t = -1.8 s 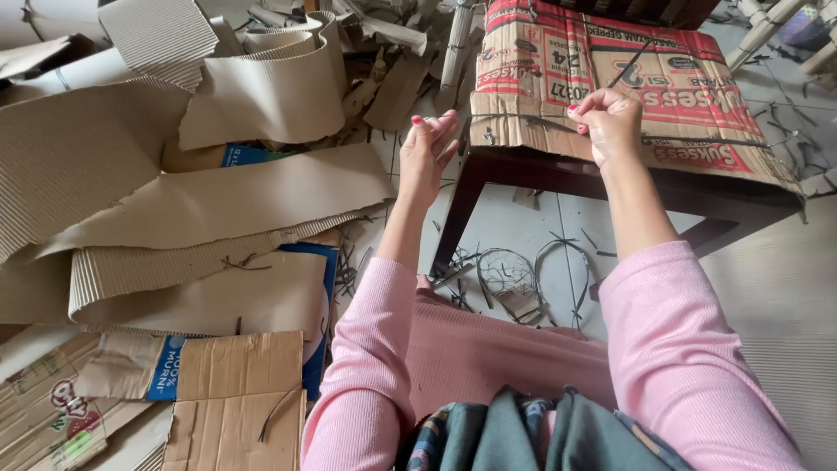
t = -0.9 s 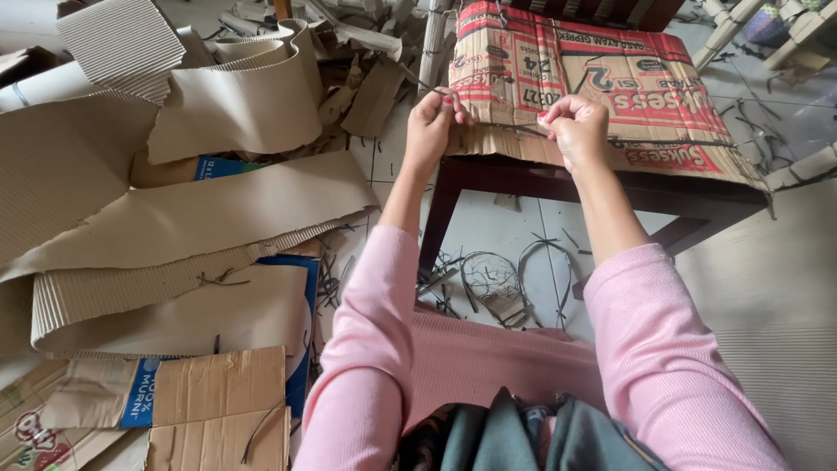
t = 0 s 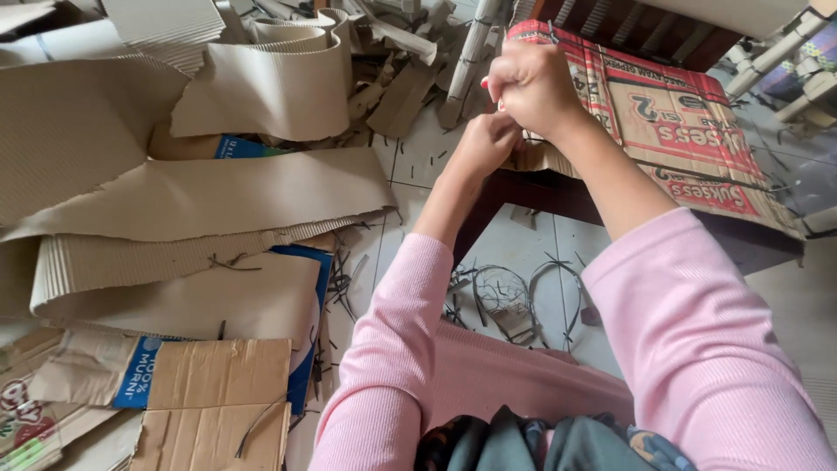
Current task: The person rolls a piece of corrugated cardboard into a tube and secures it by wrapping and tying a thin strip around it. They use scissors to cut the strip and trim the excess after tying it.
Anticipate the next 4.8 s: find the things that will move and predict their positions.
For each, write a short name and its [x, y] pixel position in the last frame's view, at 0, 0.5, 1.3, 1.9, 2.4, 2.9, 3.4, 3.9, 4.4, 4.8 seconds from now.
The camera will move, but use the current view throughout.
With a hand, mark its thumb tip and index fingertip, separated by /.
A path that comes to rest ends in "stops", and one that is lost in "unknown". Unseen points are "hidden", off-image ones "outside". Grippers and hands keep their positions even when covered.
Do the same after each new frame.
long black tying strip: [513, 120] [521, 125] [530, 132] [538, 129] [530, 128] [514, 140] [519, 155] hidden hidden hidden
left hand: [510, 132]/[515, 146] [526, 125]/[530, 138] [523, 136]/[493, 77] [521, 139]/[532, 129] [504, 119]/[518, 117] [471, 155]/[490, 153] [483, 181]/[500, 171] [491, 319]/[501, 314] [499, 418]/[492, 422] [517, 422]/[499, 424]
right hand: [513, 82]/[495, 101] [527, 102]/[521, 65] [540, 123]/[527, 121] [535, 130]/[524, 128] [532, 124]/[535, 125] [531, 115]/[542, 125] [528, 116]/[535, 122] [592, 289]/[588, 286] [568, 359]/[562, 357] [499, 358]/[502, 355]

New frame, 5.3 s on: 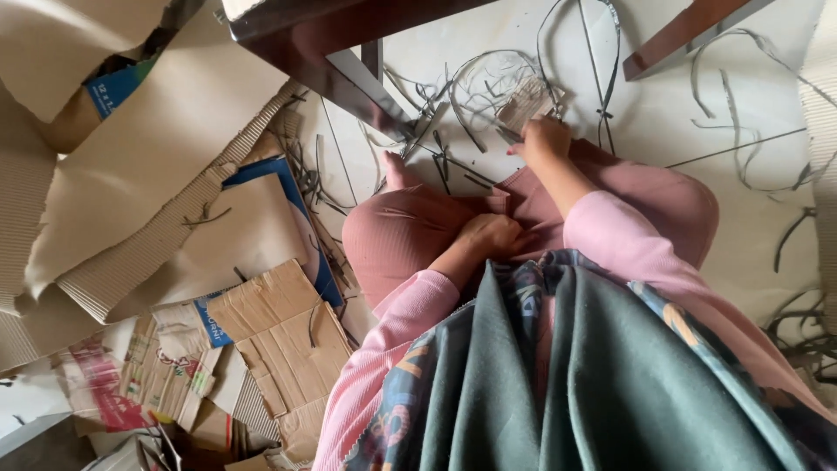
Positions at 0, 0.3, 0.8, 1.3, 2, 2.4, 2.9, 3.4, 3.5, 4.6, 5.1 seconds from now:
black and red handled scissors: [513, 136] [505, 110] [492, 110] [496, 111] [498, 96] [502, 89] [510, 150] [485, 146] [413, 142] [278, 64] [287, 42]
small cardboard scrap: [526, 103] [542, 89] [543, 85] [537, 70] [531, 61] stops
left hand: [536, 242]/[514, 242] [538, 232]/[515, 236] [535, 229]/[513, 232] [534, 233]/[515, 232] [521, 232]/[501, 230] [522, 236]/[502, 232] [527, 221]/[517, 226] [275, 8]/outside outside outside outside
right hand: [515, 152]/[526, 141] [512, 112]/[516, 112] [501, 116]/[497, 111] [506, 121]/[510, 111] [511, 105]/[518, 93] [506, 119]/[527, 105] [518, 158]/[527, 153] [612, 237]/[493, 217] [524, 234]/[450, 201] [359, 34]/[327, 142] [351, 37]/[333, 121]

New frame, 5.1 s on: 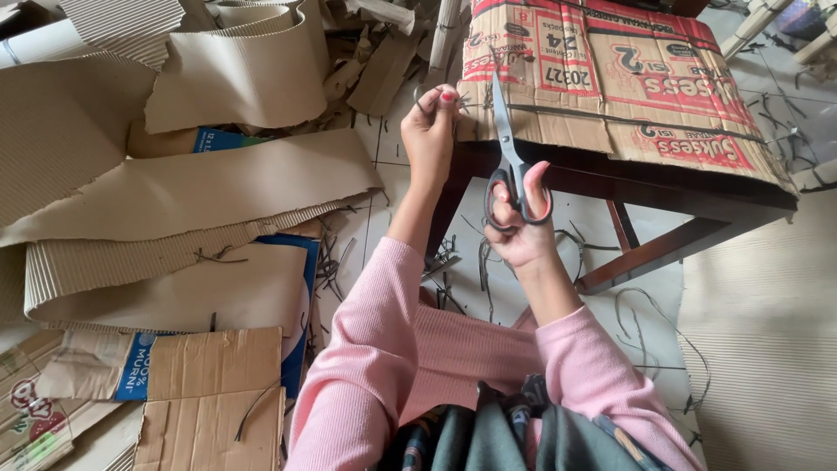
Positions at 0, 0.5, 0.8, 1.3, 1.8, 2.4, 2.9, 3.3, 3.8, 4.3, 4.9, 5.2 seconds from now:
long black tying strip: [464, 101] [497, 80] [480, 71] [486, 73] [519, 100] [494, 104] hidden hidden hidden hidden hidden hidden
black and red handled scissors: [510, 157] [602, 159] [562, 144] [528, 111] [567, 149] [538, 353] [536, 341] [534, 341] [534, 345] [529, 316] [498, 295] [501, 297]
left hand: [448, 91]/[458, 100] [476, 74]/[482, 77] [479, 47]/[486, 60] [480, 54]/[489, 67] [515, 81]/[520, 97] [532, 215]/[516, 146] [483, 140]/[468, 117] [447, 112]/[463, 116] [417, 252]/[420, 247] [483, 344]/[468, 338] [489, 345]/[475, 342] [491, 342]/[476, 340]
right hand: [546, 168]/[505, 201] [617, 183]/[577, 208] [564, 179]/[594, 178] [522, 123]/[580, 125] [541, 171]/[573, 184] [519, 364]/[542, 360] [522, 359]/[544, 356] [522, 359]/[545, 362] [534, 353]/[543, 359] [526, 340]/[541, 348] [500, 316]/[500, 313] [495, 311]/[494, 314]

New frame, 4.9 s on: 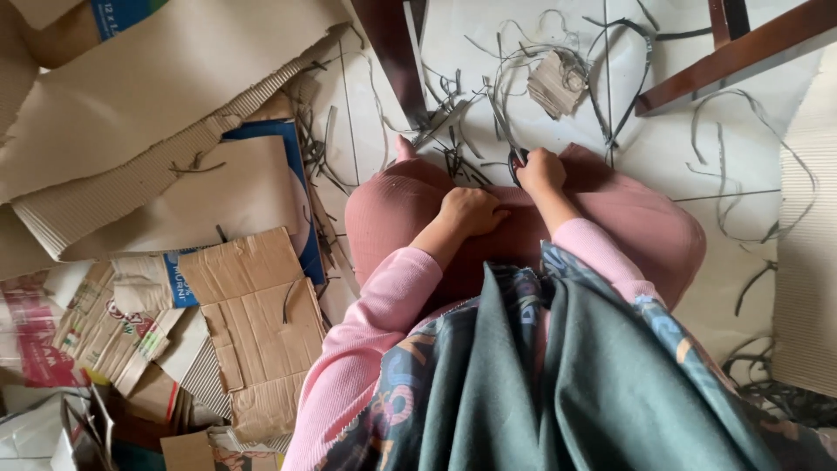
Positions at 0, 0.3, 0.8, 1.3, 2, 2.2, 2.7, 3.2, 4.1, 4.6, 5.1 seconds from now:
black and red handled scissors: [513, 150] [515, 154] [551, 146] [503, 139] [526, 151] stops
short black tying strip: hidden hidden hidden hidden hidden hidden [468, 156] [514, 172] [513, 172] [504, 175] [448, 202]
left hand: [505, 214]/[491, 209] [506, 211]/[492, 208] [505, 214]/[499, 203] [509, 232]/[504, 234] [517, 196]/[504, 164] [505, 192]/[508, 188] [473, 169]/[482, 170] [514, 199]/[515, 187] [507, 200]/[510, 189] [508, 218]/[504, 212] [384, 252]/[385, 247]
right hand: [523, 170]/[525, 165] [515, 167]/[515, 169] [544, 152]/[546, 165] [509, 152]/[513, 155] [514, 176]/[526, 186] [512, 179]/[525, 195] [499, 175]/[504, 179] [515, 168]/[515, 161] [547, 156]/[519, 150] [493, 180]/[491, 185] [446, 208]/[441, 200]

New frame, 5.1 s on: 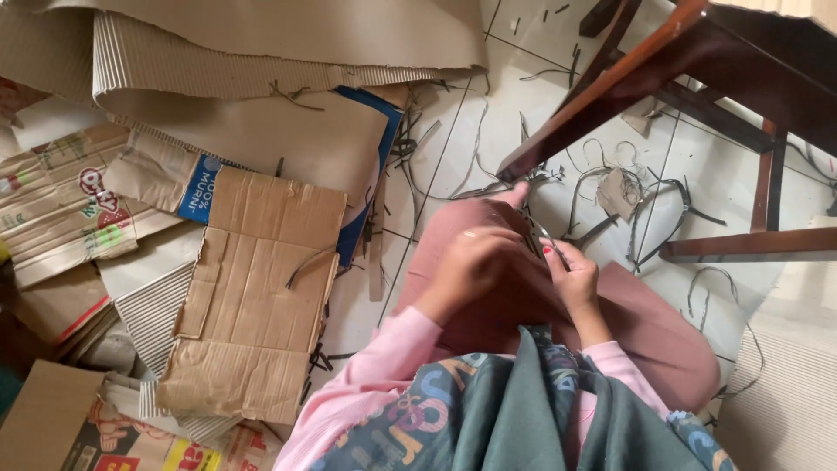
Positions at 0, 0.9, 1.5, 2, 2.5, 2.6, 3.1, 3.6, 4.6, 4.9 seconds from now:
long corrugated cardboard piece: hidden outside outside [439, 121] [317, 51] [274, 27] [304, 114] [335, 76] [403, 64] [447, 87]
short black tying strip: [551, 245] [491, 18] [501, 107] [518, 242] hidden hidden hidden hidden hidden hidden
left hand: [506, 255]/[521, 250] [329, 204]/[333, 204] [327, 198]/[332, 187] [347, 200]/[349, 184] [393, 87]/[333, 33] [393, 82]/[327, 37] [397, 131]/[378, 128] [410, 125]/[389, 109] [464, 126]/[418, 98] [470, 135]/[425, 101]
right hand: [546, 248]/[544, 240] outside [493, 83]/[500, 87] [528, 248]/[543, 252] [631, 268]/[629, 278] [656, 280]/[645, 284] [502, 252]/[500, 250] [475, 232]/[475, 207] [531, 222]/[539, 205] [496, 225]/[484, 196]

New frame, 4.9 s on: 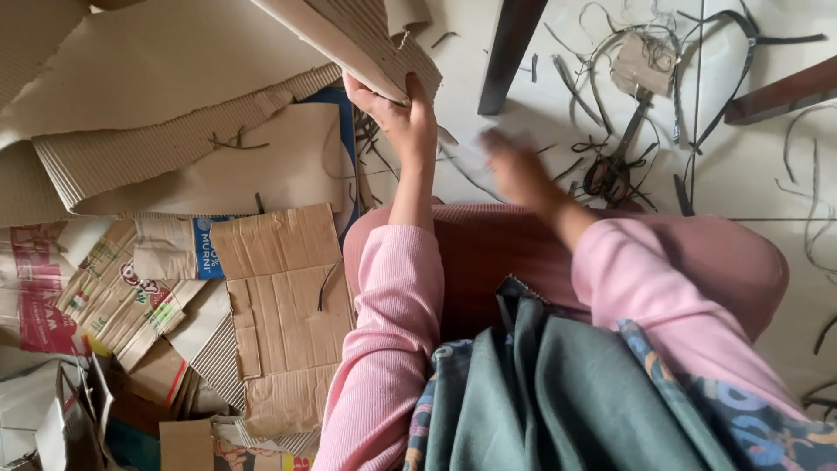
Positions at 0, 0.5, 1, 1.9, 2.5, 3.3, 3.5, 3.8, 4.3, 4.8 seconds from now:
long corrugated cardboard piece: [360, 39] [504, 15] outside [520, 3] outside outside outside outside outside outside
short black tying strip: hidden hidden hidden [598, 63] [642, 21] [670, 41] [661, 5] outside [664, 27] [615, 42]
left hand: [412, 82]/[346, 68] [511, 98]/[462, 44] [523, 73]/[483, 14] [520, 74]/outside [540, 54]/[504, 2] [531, 45]/[484, 19] [534, 44]/outside [536, 42]/outside [513, 41]/outside [487, 3]/outside
right hand: [498, 162]/[473, 136] [541, 222]/[538, 217] [538, 212]/[527, 209] [664, 83]/[660, 93] [686, 70]/[678, 81] [695, 54]/[675, 69] [710, 26]/[689, 45] outside/[677, 3] outside [585, 29]/[575, 15]

